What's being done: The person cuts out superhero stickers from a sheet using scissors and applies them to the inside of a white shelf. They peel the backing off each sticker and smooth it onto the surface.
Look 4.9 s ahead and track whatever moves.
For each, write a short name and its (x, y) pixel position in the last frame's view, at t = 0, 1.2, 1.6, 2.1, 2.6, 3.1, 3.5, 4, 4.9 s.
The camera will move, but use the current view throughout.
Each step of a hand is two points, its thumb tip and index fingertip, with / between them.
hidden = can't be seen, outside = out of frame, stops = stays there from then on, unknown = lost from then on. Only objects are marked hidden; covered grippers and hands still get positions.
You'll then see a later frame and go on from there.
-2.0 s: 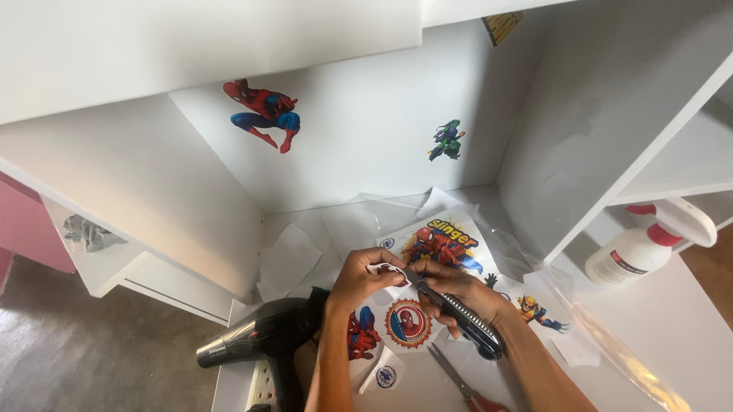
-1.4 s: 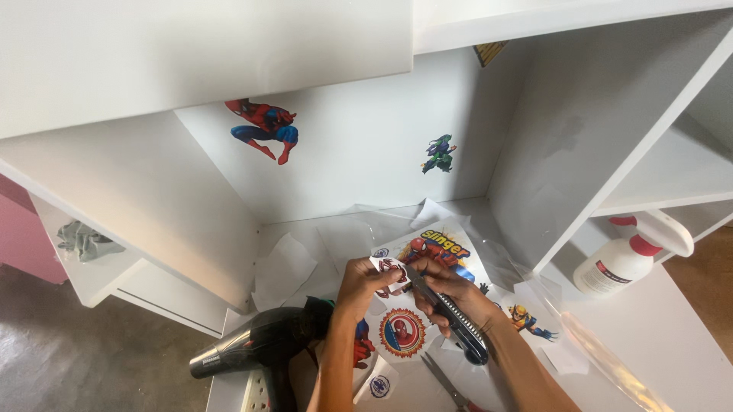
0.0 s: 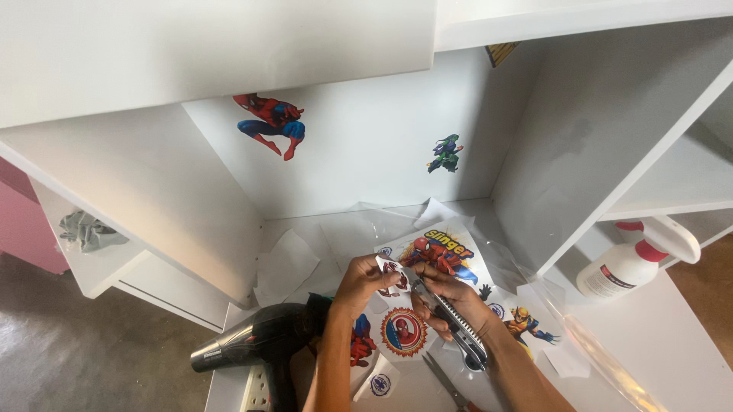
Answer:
black and silver utility knife: (454, 324) (453, 321) (454, 328) (443, 324) (433, 321) stops
small red spider sticker: (393, 277) (395, 281) (375, 258) (367, 252) (371, 248) (380, 231) (391, 197) (380, 192) (375, 189)
left hand: (400, 277)/(398, 275) (401, 282)/(395, 271) (380, 254)/(374, 252) (371, 247)/(370, 248) (377, 245)/(372, 247) (352, 240)/(359, 239) (342, 243)/(351, 242) (374, 222)/(364, 203) (390, 224)/(377, 205)
right hand: (426, 283)/(410, 278) (429, 287)/(408, 285) (420, 279)/(415, 279) (398, 313)/(408, 268) (387, 251)/(383, 243) (392, 230)/(393, 224) (398, 193)/(401, 191) (386, 189)/(387, 186) (384, 186)/(389, 186)

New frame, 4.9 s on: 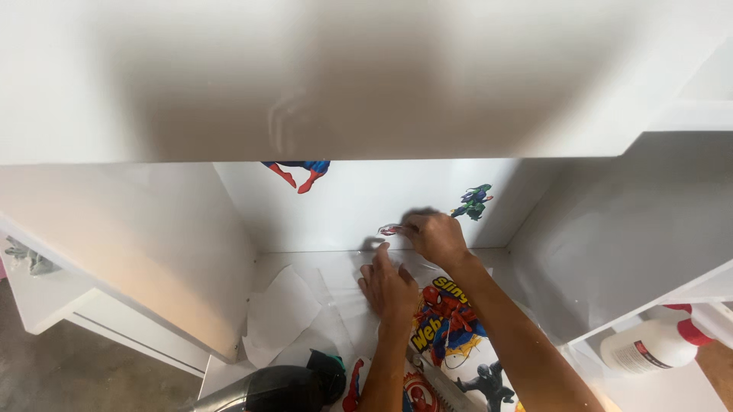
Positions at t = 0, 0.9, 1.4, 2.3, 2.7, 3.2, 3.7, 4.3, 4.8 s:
left hand: (402, 269)/(389, 248) (403, 267)/(389, 235) (404, 267)/(391, 238) (404, 266)/(387, 229) (403, 264)/(385, 225) (403, 266)/(385, 231) (403, 267)/(388, 232) stops

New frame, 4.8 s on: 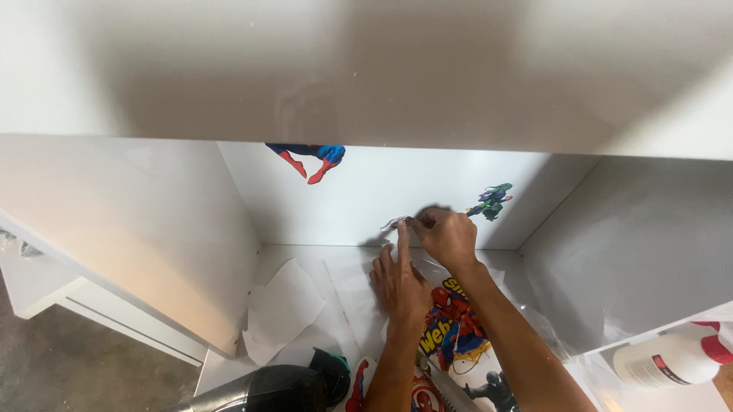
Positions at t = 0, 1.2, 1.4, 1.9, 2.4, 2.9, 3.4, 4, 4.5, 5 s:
small red spider sticker: (396, 223) (390, 224) (390, 224) (388, 224) (387, 224) (387, 224) (386, 225) (380, 225) (368, 232) (369, 235)
left hand: (410, 265)/(400, 223) (403, 266)/(386, 226) (404, 265)/(389, 231) (405, 267)/(393, 226) (406, 267)/(392, 225) (404, 265)/(389, 226) (394, 259)/(381, 235) (375, 257)/(371, 229) (369, 241)/(358, 232) (369, 241)/(367, 239)
right hand: (413, 221)/(418, 224) (403, 224)/(409, 226) (404, 224)/(410, 227) (404, 223)/(409, 226) (401, 224)/(409, 226) (403, 225)/(408, 226) (398, 228)/(399, 232) (387, 235)/(389, 236) (373, 243)/(375, 244) (372, 245)/(374, 248)

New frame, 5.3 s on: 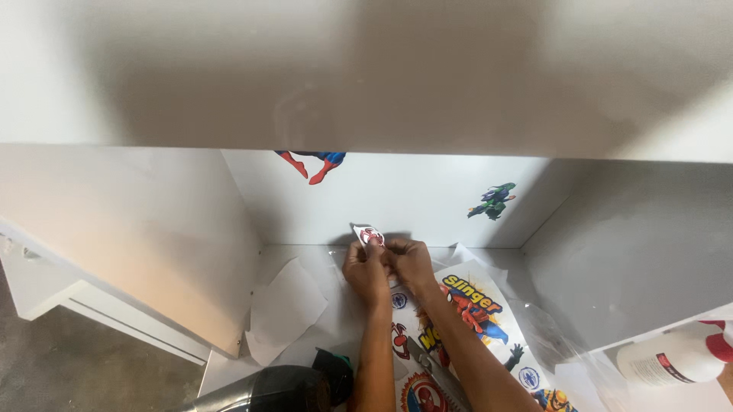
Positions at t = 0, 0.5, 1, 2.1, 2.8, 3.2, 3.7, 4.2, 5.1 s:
right hand: (374, 247)/(375, 246) (377, 245)/(378, 239) (393, 246)/(390, 239) (399, 259)/(383, 238) (397, 255)/(384, 231) (398, 257)/(383, 235) (408, 255)/(395, 239) (403, 247)/(384, 227) (406, 251)/(382, 226)

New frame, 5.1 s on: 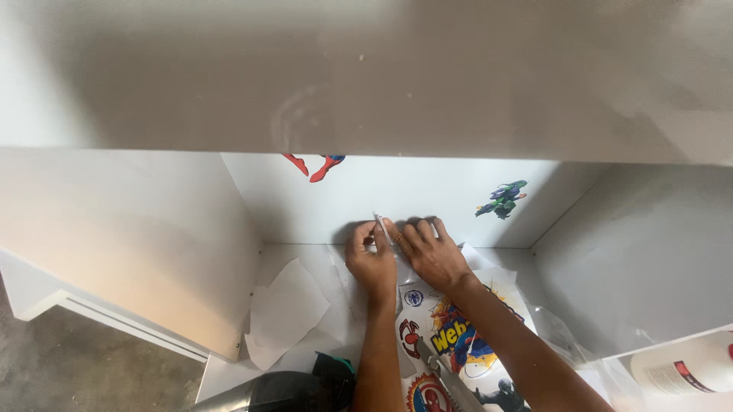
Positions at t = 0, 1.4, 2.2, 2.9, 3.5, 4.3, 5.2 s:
small white sticker backing paper: hidden hidden (372, 224) (371, 226) (370, 228) (356, 230) (339, 238)
left hand: (377, 225)/(377, 227) (375, 228)/(374, 229) (371, 228)/(371, 231) (367, 228)/(369, 231) (364, 230)/(364, 232) (349, 236)/(353, 240) (335, 241)/(340, 245)
right hand: (411, 251)/(386, 225) (407, 245)/(382, 223) (407, 242)/(383, 224) (396, 235)/(371, 217) (400, 238)/(375, 220) (403, 246)/(377, 231) (401, 260)/(376, 236)

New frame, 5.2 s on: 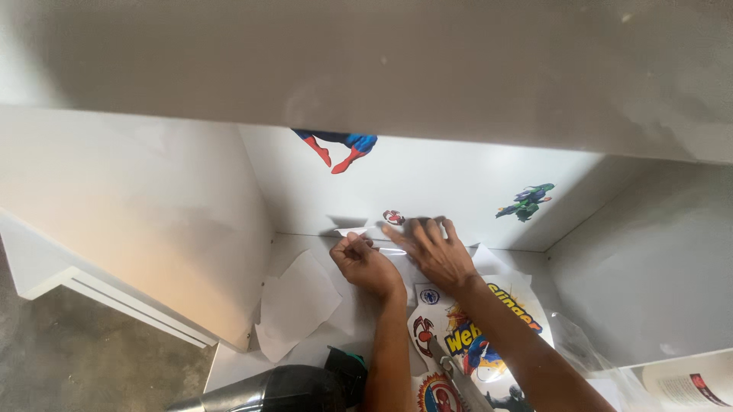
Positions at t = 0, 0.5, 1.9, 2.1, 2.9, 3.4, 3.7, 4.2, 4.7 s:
black and silver utility knife: (463, 380) (463, 380) (463, 380) (463, 380) outside (576, 383) (507, 380) (518, 361) (509, 408)
small white sticker backing paper: (353, 231) (351, 230) (397, 234) (402, 250) outside outside outside outside outside
left hand: (349, 234)/(353, 239) (348, 234)/(350, 237) (389, 244)/(395, 243) (408, 273)/(415, 283) outside outside (434, 411)/(435, 403) outside/(448, 385) outside
right hand: (414, 256)/(390, 231) (422, 254)/(413, 236) (460, 353)/(460, 313) (475, 369)/(471, 329) outside/(505, 390) outside/(608, 401) outside/(536, 383) (517, 389)/(534, 357) (551, 403)/(581, 381)

